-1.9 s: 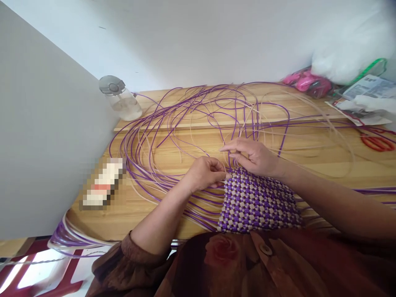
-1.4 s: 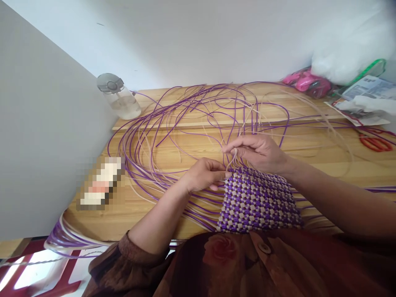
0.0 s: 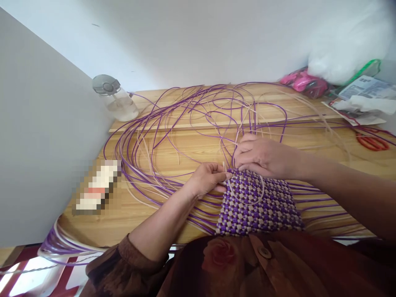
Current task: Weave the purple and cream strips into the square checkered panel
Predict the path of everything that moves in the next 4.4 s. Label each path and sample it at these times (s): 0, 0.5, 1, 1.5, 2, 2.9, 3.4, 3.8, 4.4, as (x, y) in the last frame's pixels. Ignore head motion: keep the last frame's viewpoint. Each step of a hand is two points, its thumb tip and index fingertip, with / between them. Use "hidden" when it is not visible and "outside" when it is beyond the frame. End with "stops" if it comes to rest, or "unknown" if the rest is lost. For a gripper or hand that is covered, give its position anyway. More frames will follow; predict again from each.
cream weaving strip: (249, 204) (254, 203) (252, 211) (242, 208) (225, 186) (228, 162) (228, 158) (226, 159) (227, 164)
purple weaving strip: hidden hidden hidden hidden hidden hidden (242, 170) (234, 162) (230, 160)
left hand: (239, 176)/(227, 177) (239, 176)/(227, 169) (234, 167)/(225, 170) (236, 165)/(225, 170) (234, 169)/(226, 173) (234, 168)/(225, 171) (231, 170)/(224, 171) (229, 171)/(225, 171) (233, 169)/(227, 171)
right hand: (238, 165)/(240, 173) (234, 159)/(239, 165) (233, 167)/(240, 174) (237, 174)/(246, 180) (241, 188)/(238, 174) (228, 155)/(228, 160) (247, 175)/(250, 184) (242, 160)/(235, 166) (231, 162)/(233, 162)

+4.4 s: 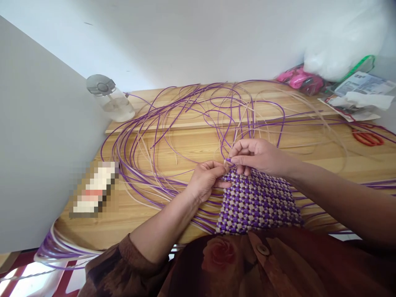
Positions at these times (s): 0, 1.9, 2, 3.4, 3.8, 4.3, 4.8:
purple weaving strip: (228, 159) (180, 118) (165, 143) (213, 143) (222, 145) (201, 146) (198, 141)
right hand: (230, 161)/(232, 161) (168, 17)/(166, 72) unknown

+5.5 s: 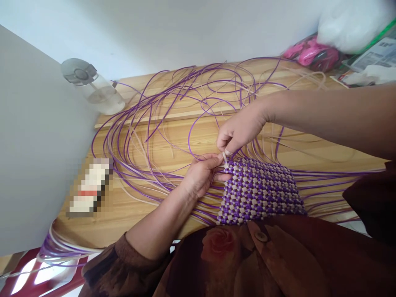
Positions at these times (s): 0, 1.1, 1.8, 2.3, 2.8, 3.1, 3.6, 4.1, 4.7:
purple and cream checkered woven panel: (260, 191) (260, 191) (261, 191) (254, 202) (251, 202) (252, 206) (254, 206) (262, 196) (263, 194)
cream weaving strip: (225, 156) (226, 156) (225, 156) (226, 165) (231, 170) (228, 170) (227, 171) (225, 151) (227, 129)
purple weaving strip: (191, 130) (200, 132) (194, 130) (197, 131) (203, 134) (210, 136) (198, 131) (200, 132) (196, 127)
left hand: (224, 157)/(224, 160) (230, 157)/(225, 163) (227, 158)/(223, 162) (231, 160)/(226, 166) (230, 158)/(224, 165) (231, 158)/(223, 166) (231, 159)/(225, 165) (231, 159)/(225, 164) (227, 155)/(225, 163)
right hand: (230, 161)/(234, 154) (231, 156)/(229, 157) (229, 159)/(230, 158) (231, 170)/(233, 169) (235, 179)/(238, 180) (230, 180)/(234, 183) (226, 184)/(233, 189) (225, 149)/(231, 157) (229, 108)/(234, 119)

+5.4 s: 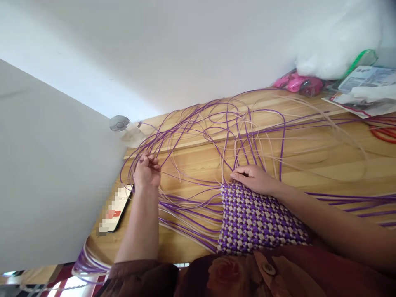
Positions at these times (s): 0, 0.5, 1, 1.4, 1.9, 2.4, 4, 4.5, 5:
purple and cream checkered woven panel: (260, 219) (263, 220) (269, 217) (265, 216) (262, 212) (263, 211) (256, 213) (254, 214) (251, 213)
purple weaving strip: hidden hidden hidden hidden hidden hidden (227, 164) (212, 147) (197, 130)
left hand: (150, 152)/(149, 154) (183, 165)/(184, 169) (240, 186)/(237, 183) (237, 189)/(230, 187) (239, 190)/(233, 182) (235, 187)/(229, 180) (237, 188)/(231, 183) (236, 187)/(235, 185) (235, 185)/(233, 185)
right hand: (231, 175)/(231, 182) (235, 173)/(241, 182) (254, 164)/(249, 174) (244, 165)/(241, 175) (240, 175)/(240, 187) (243, 181)/(239, 183) (230, 172)/(229, 172) unknown

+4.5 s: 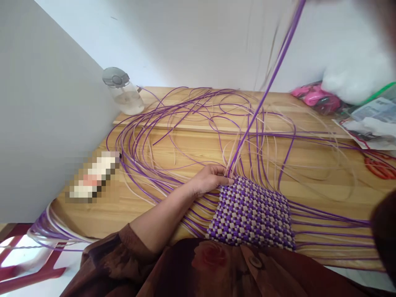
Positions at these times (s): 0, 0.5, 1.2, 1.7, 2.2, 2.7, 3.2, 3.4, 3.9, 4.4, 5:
purple weaving strip: (223, 135) (212, 111) (226, 134) (229, 144) (230, 145) (232, 144) (230, 141) (233, 141) (233, 140) (232, 142) (235, 142)
cream weaving strip: hidden hidden (240, 143) (238, 144) (237, 150) (251, 195) (255, 215) (256, 218) (257, 220) (256, 222) (256, 226)
left hand: (239, 183)/(236, 180) (238, 181)/(234, 180) (239, 180)/(233, 179) (240, 181)/(232, 181) (240, 181)/(234, 180) (243, 180)/(236, 182) (244, 181)/(237, 181) (243, 180)/(236, 182) (242, 182)/(236, 179) (243, 179)/(235, 177) (241, 174)/(234, 180)

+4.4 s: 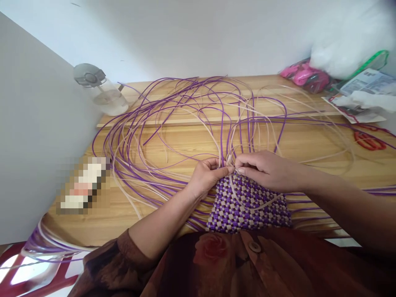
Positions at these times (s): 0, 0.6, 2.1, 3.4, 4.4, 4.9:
cream weaving strip: (252, 210) (253, 214) (235, 168) (231, 154) (225, 159) (224, 159)
right hand: (238, 170)/(243, 176) (232, 163)/(241, 172) (242, 162)/(239, 164) (231, 156)/(230, 152) (228, 161)/(226, 162) unknown

